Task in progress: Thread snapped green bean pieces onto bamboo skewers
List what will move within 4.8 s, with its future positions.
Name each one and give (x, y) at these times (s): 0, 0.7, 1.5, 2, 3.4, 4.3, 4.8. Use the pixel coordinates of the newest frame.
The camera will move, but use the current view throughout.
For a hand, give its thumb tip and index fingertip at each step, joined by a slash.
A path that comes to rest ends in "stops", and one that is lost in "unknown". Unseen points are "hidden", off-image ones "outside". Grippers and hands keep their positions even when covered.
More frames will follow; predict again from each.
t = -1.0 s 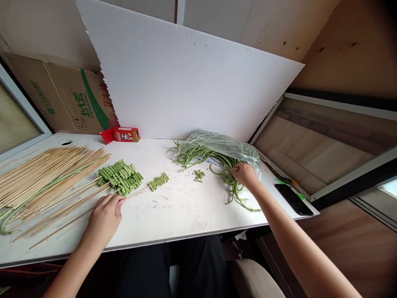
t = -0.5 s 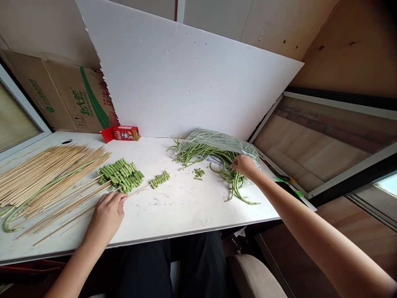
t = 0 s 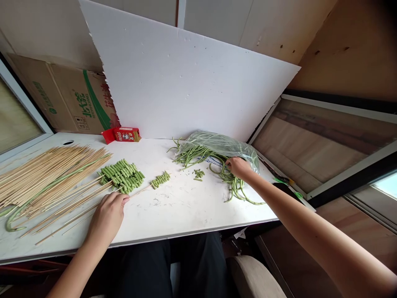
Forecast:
long green bean: hidden hidden hidden (223, 141) (163, 185) (144, 216) (139, 213)
left hand: (125, 199)/(129, 199) (126, 199)/(130, 199) (126, 197)/(130, 198) (126, 198)/(130, 199) (120, 194)/(119, 182) (146, 202)/(145, 191) (173, 192)/(179, 194)
right hand: (230, 165)/(227, 165) (206, 161)/(204, 159) (205, 148)/(204, 149) (217, 129)/(212, 129) (168, 176)/(165, 181) (194, 192)/(188, 193) (203, 166)/(206, 171)

